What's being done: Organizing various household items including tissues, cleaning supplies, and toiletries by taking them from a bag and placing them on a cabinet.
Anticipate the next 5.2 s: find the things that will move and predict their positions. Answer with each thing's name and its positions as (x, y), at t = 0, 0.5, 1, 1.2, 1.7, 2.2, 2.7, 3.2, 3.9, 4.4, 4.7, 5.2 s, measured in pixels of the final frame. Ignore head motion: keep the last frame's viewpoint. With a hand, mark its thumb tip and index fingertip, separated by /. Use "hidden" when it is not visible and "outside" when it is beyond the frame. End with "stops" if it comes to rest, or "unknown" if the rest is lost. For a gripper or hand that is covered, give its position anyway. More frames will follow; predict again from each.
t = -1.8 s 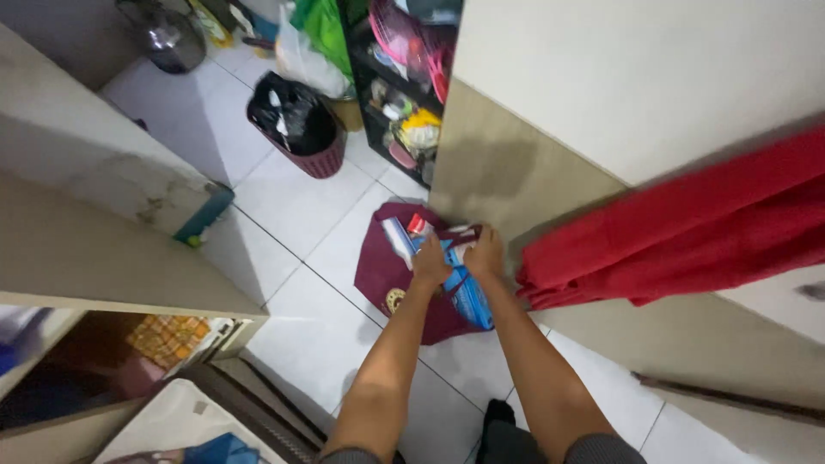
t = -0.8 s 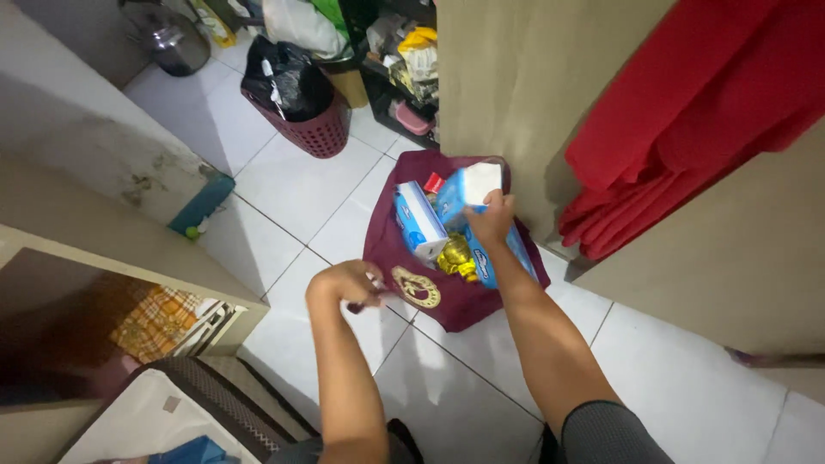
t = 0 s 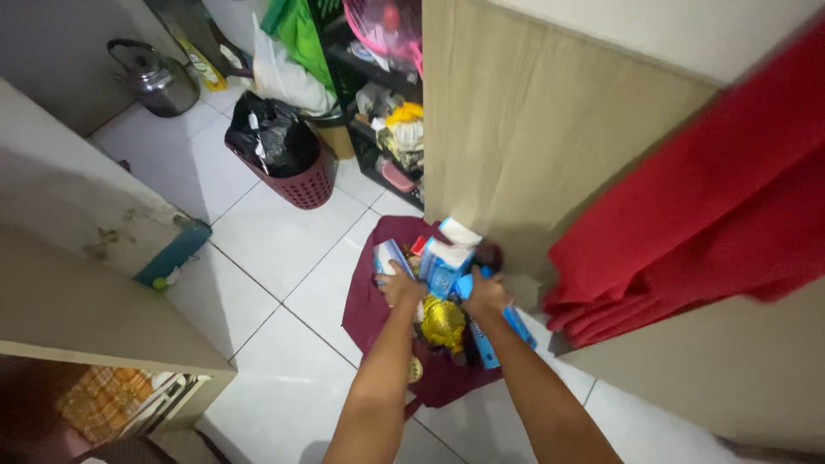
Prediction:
blue facial tissue pack: (393, 262) (383, 226) outside hidden hidden hidden hidden hidden hidden hidden hidden hidden
blue facial tissue pack: (496, 322) (512, 226) hidden hidden hidden hidden hidden hidden hidden hidden hidden hidden
left hand: (426, 284)/(387, 257) (389, 229)/(343, 214) unknown
right hand: (456, 303)/(475, 264) (457, 233)/(475, 173) unknown

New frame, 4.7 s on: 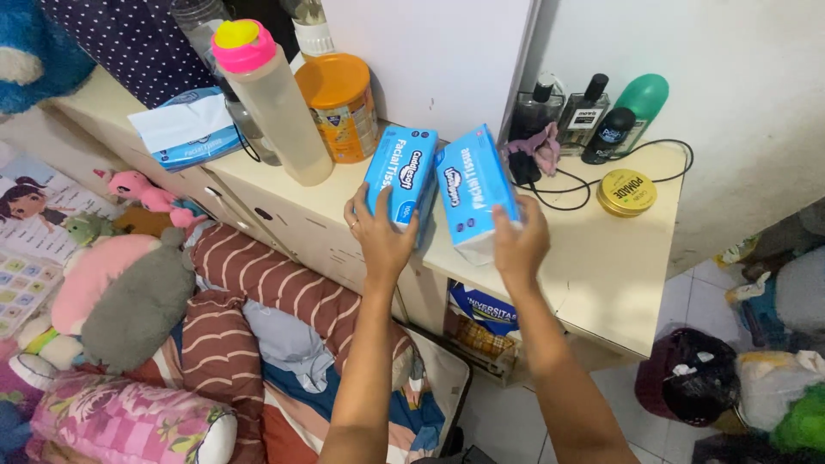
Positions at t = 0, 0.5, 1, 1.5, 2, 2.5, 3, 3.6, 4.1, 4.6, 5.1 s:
blue facial tissue pack: (402, 177) (397, 176) (392, 145) (387, 147) (396, 159) stops
blue facial tissue pack: (476, 191) (458, 187) (445, 161) (441, 163) (448, 178) stops
left hand: (414, 215)/(389, 188) (417, 213)/(386, 184) (401, 188)/(383, 159) (414, 192)/(375, 167) (524, 261)/(498, 223) outside outside outside outside outside outside
right hand: (488, 210)/(512, 199) (459, 206)/(486, 175) (420, 197)/(455, 163) (423, 203)/(461, 167) (528, 258)/(569, 231) outside outside outside outside outside outside

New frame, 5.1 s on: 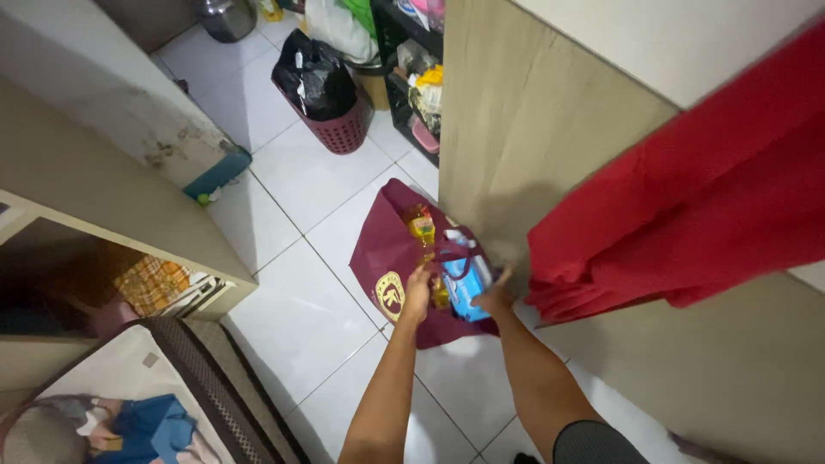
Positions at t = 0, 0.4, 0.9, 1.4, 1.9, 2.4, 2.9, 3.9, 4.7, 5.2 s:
maroon tote bag: (412, 268) (402, 282) (307, 453) outside outside outside outside stops
blue facial tissue pack: (465, 277) (437, 311) (353, 394) outside outside outside outside hidden hidden hidden
left hand: (430, 266)/(439, 268) (398, 264)/(401, 285) (297, 361)/(292, 401) outside outside outside outside unknown
right hand: (459, 312)/(490, 277) (438, 328)/(469, 309) (381, 389)/(418, 351) outside outside outside outside unknown

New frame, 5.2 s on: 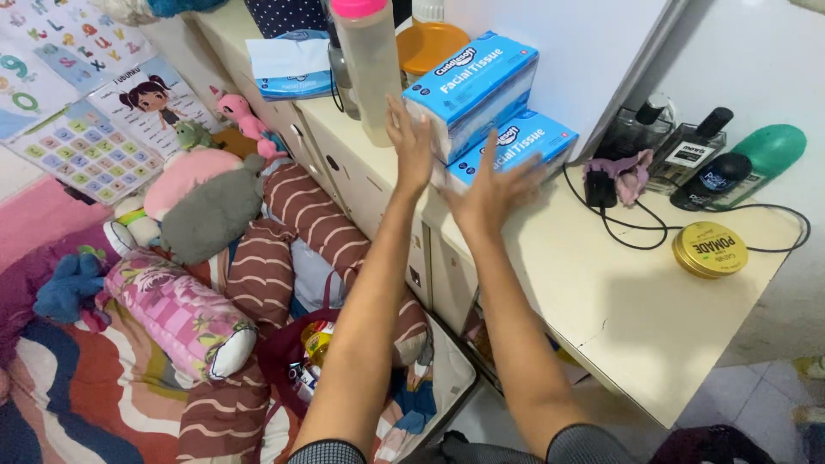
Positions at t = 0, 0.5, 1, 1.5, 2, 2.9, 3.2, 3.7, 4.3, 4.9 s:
blue facial tissue pack: (516, 152) (518, 162) (465, 33) (468, 31) (457, 18) stops
yellow cooking oil bottle: (317, 342) (317, 342) (317, 342) (317, 342) (317, 342) (317, 342) (319, 363) (322, 352) (316, 395) (289, 421)
left hand: (429, 117)/(396, 93) (474, 193)/(445, 169) (417, 72)/(385, 33) (416, 73)/(387, 46) (323, 208)/(290, 176) (307, 381)/(290, 370) (341, 379)/(328, 378) (332, 362)/(323, 356) (300, 371)/(301, 372) (285, 394)/(271, 401)
right hand: (442, 171)/(501, 125) (475, 194)/(507, 171) (424, 70)/(464, 26) (421, 73)/(476, 30) (328, 209)/(362, 171) (315, 375)/(314, 350) (343, 381)/(343, 374) (338, 378)/(349, 362) (308, 401)/(301, 373) (272, 459)/(274, 398)

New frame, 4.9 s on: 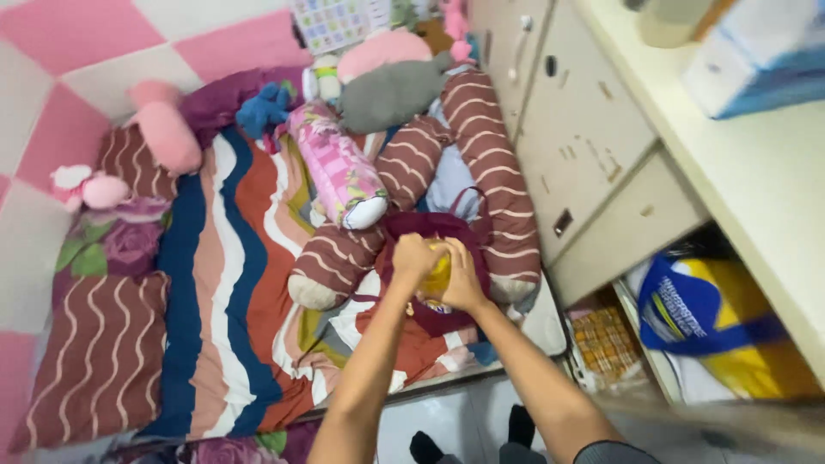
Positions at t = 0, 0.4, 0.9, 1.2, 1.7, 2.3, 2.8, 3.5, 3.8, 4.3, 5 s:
yellow cooking oil bottle: (434, 271) (530, 199) outside outside outside outside outside outside stops
left hand: (445, 245)/(426, 247) (568, 161)/(513, 159) outside outside outside outside outside outside (674, 103)/(683, 82) (426, 226)/(430, 220) (448, 261)/(454, 265)
right hand: (420, 286)/(446, 239) (503, 222)/(581, 160) outside outside outside outside outside outside (749, 126)/outside (461, 235)/(471, 215) (452, 268)/(457, 269)

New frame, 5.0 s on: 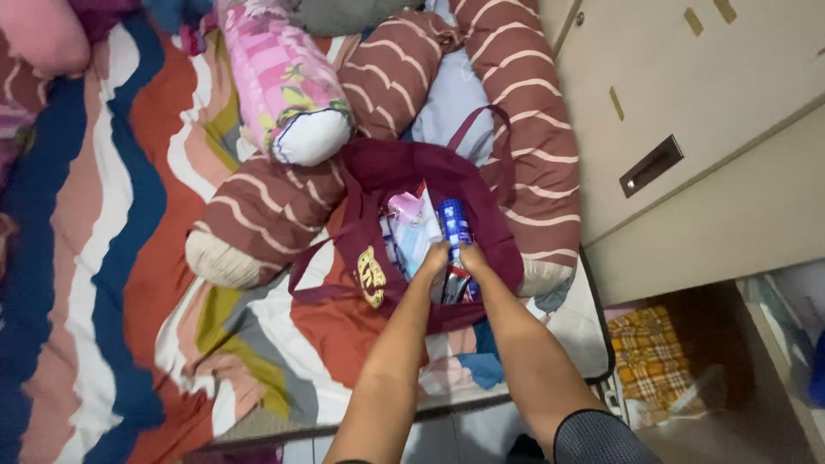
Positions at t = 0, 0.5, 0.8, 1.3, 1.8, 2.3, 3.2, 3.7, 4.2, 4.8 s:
blue Porstex cleaner bottle: (456, 238) (463, 274) (460, 253) (581, 134) hidden hidden hidden hidden hidden hidden
left hand: (456, 234)/(465, 241) (454, 242)/(471, 257) (452, 217)/(460, 232) (503, 151)/(493, 29) unknown
right hand: (456, 244)/(462, 247) (454, 254)/(450, 258) (457, 235)/(449, 247) (648, 31)/(605, 18) unknown

